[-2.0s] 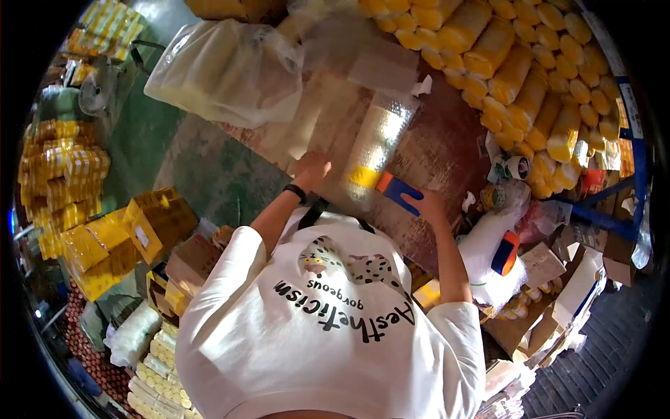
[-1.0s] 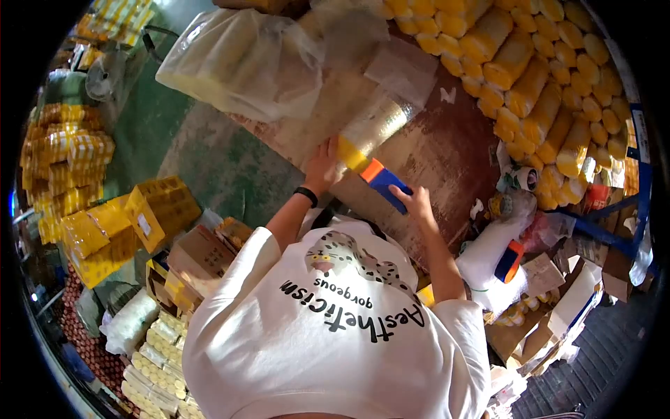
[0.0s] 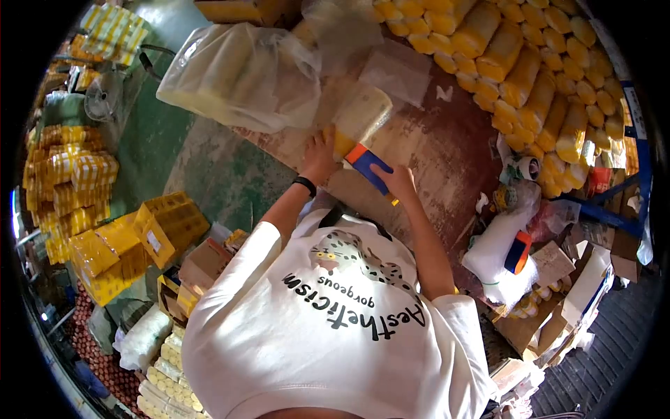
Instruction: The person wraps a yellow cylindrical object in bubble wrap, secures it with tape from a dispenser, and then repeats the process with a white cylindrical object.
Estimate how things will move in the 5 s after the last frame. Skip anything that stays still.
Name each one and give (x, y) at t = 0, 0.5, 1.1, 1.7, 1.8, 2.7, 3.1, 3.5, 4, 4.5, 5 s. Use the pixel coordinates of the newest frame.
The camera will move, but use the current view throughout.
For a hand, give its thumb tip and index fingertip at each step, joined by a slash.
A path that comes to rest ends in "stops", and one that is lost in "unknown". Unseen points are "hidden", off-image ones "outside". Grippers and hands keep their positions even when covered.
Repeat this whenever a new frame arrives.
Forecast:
bubble-wrapped pale yellow cylinder: (356, 120) (368, 133) (365, 135) (367, 133) (370, 139) (382, 146) (382, 141) (377, 138) (422, 180) (437, 206) (430, 201)
blue and orange tape dispenser: (370, 168) (369, 172) (387, 196) (380, 185) (387, 193) (389, 203) (384, 190) (427, 204) (461, 237) (464, 266) (471, 250)
left hand: (342, 168)/(329, 126) (346, 187)/(331, 151) (345, 176)/(326, 146) (351, 180)/(341, 137) (354, 187)/(343, 146) (354, 183)/(356, 149) (359, 179)/(352, 142) (364, 172)/(352, 142) (407, 215)/(404, 172) (435, 217)/(440, 193) (437, 189)/(432, 174)
right hand: (373, 167)/(387, 178) (370, 171)/(390, 180) (389, 196)/(400, 202) (381, 183)/(397, 189) (386, 191)/(404, 198) (391, 204)/(405, 213) (378, 179)/(390, 181) (432, 208)/(435, 218) (462, 249)/(464, 245) (465, 274)/(460, 273) (461, 253)/(468, 252)

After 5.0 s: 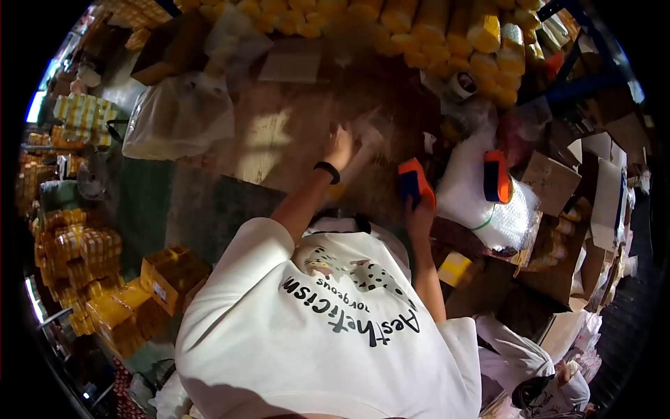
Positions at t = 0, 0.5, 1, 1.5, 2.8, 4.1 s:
bubble-wrapped pale yellow cylinder: (356, 155) (363, 145) (344, 150) (345, 159) (330, 136) (328, 140)
blue and orange tape dispenser: (416, 184) (407, 169) (407, 169) (407, 169) (353, 198) (364, 162)
left hand: (356, 140)/(347, 129) (357, 152)/(359, 141) (363, 152)/(364, 141) (366, 172)/(372, 162) (336, 164)/(339, 167) (321, 162)/(319, 134)
right hand: (412, 195)/(422, 193) (369, 161)/(363, 150) (379, 144)/(374, 139) (377, 126)/(376, 124) (358, 225)/(375, 208) (364, 163)/(377, 164)

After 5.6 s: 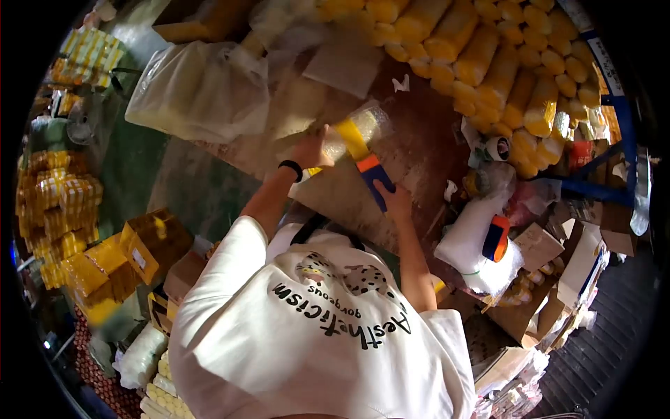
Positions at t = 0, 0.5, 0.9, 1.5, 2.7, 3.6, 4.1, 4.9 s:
bubble-wrapped pale yellow cylinder: (343, 138) (343, 134) (340, 139) (339, 175) (362, 220) (353, 213) (360, 209) (354, 199)
blue and orange tape dispenser: (376, 180) (364, 166) (396, 195) (414, 214) (436, 286) stops
left hand: (330, 161)/(325, 123) (328, 156)/(321, 119) (345, 153)/(340, 109) (343, 203)/(347, 143) (335, 192)/(321, 196) (343, 198)/(341, 192) (339, 208)/(346, 197) (346, 216)/(346, 175)
right hand: (374, 178)/(384, 190) (364, 145)/(377, 155) (398, 191)/(410, 206) (391, 220)/(414, 209) (407, 199)/(412, 208) (378, 232)/(379, 215) (400, 220)/(408, 206) (376, 194)/(376, 184)

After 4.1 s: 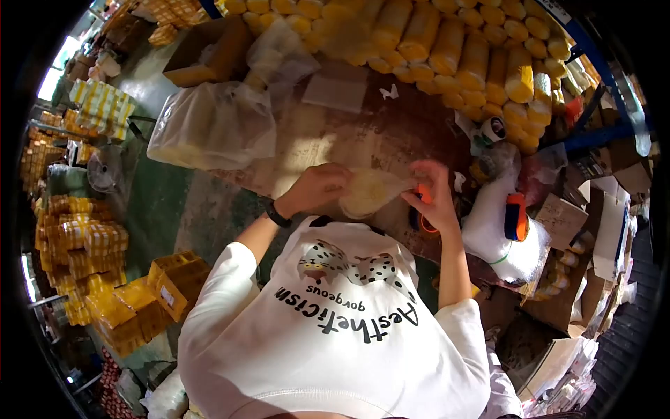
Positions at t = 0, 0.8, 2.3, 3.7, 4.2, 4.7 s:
bubble-wrapped pale yellow cylinder: (364, 193) (359, 190) (368, 185) (361, 192) (412, 168) (412, 168)
blue and orange tape dispenser: (423, 209) (423, 209) (423, 209) (409, 189) (421, 220) (444, 212)
piece of yellow tape: hidden hidden hidden hidden (381, 189) (390, 218)
left hand: (344, 195)/(349, 184) (353, 205)/(347, 167) (382, 198)/(379, 167) (371, 195)/(378, 186) (366, 179)/(361, 180) (383, 214)/(384, 212)
right hand: (403, 196)/(407, 179) (379, 182)/(379, 174) (401, 195)/(411, 180) (411, 217)/(420, 201) (432, 239)/(446, 233) (456, 208)/(460, 226)

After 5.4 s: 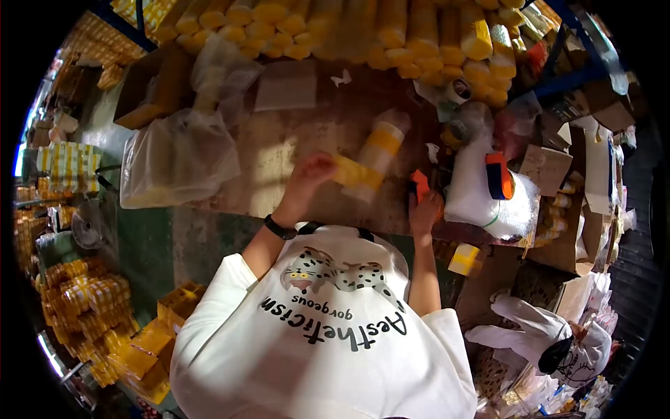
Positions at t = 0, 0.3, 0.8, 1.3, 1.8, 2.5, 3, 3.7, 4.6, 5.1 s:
bubble-wrapped pale yellow cylinder: (377, 155) (377, 155) (376, 159) (376, 175) (358, 202) (356, 202) (349, 196) (352, 193) (357, 188) (361, 188)
piece of yellow tape: (352, 173) (377, 189) (415, 163) (445, 143) (360, 129) (397, 156) (396, 139) (375, 130) (368, 175) (365, 174)
left hand: (334, 169)/(334, 163) (369, 184)/(372, 174) (391, 117)/(376, 105) (370, 179)/(374, 154) (339, 205)/(345, 202) (327, 204)/(333, 203) (336, 191)/(340, 189) (348, 192)/(344, 172) (353, 183)/(343, 166) (352, 180)/(344, 164)
right hand: (413, 193)/(427, 188) (388, 191)/(389, 187) (414, 131)/(433, 132) (397, 180)/(437, 146) (369, 189)/(370, 140) (389, 202)/(404, 167) (381, 197)/(396, 153) (356, 187)/(370, 145) (378, 184)/(377, 182) (366, 185)/(371, 182)

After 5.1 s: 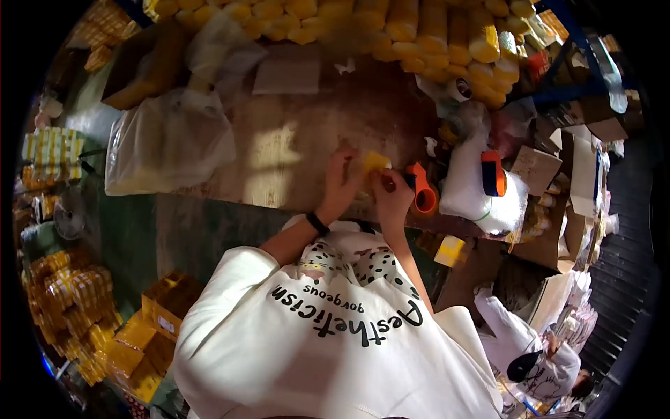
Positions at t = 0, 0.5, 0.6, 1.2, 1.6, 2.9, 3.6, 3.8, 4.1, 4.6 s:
bubble-wrapped pale yellow cylinder: (366, 178) (371, 178) (371, 179) (359, 181) (338, 175) (308, 161) (296, 164) (300, 161) (303, 161) (305, 151)
blue and orange tape dispenser: (421, 190) (421, 190) (421, 190) (421, 190) (415, 186) (409, 182) (382, 159) stops
piece of yellow tape: (375, 164) (374, 167) (374, 172) (364, 176) (352, 188) hidden hidden hidden hidden hidden
left hand: (362, 170)/(355, 154) (372, 170)/(365, 157) (371, 170)/(365, 156) (351, 190)/(350, 157) (349, 193)/(344, 147) (314, 177)/(309, 156) (297, 143)/(303, 136) (296, 134)/(297, 128) (301, 175)/(301, 163) (314, 157)/(305, 132)
right hand: (376, 176)/(380, 173) (376, 181)/(390, 181) (384, 185)/(403, 187) (355, 185)/(369, 152) (408, 196)/(415, 186) (405, 199)/(412, 198) (376, 170)/(389, 159) (325, 157)/(331, 134) (314, 135)/(317, 133) (321, 141)/(319, 136)

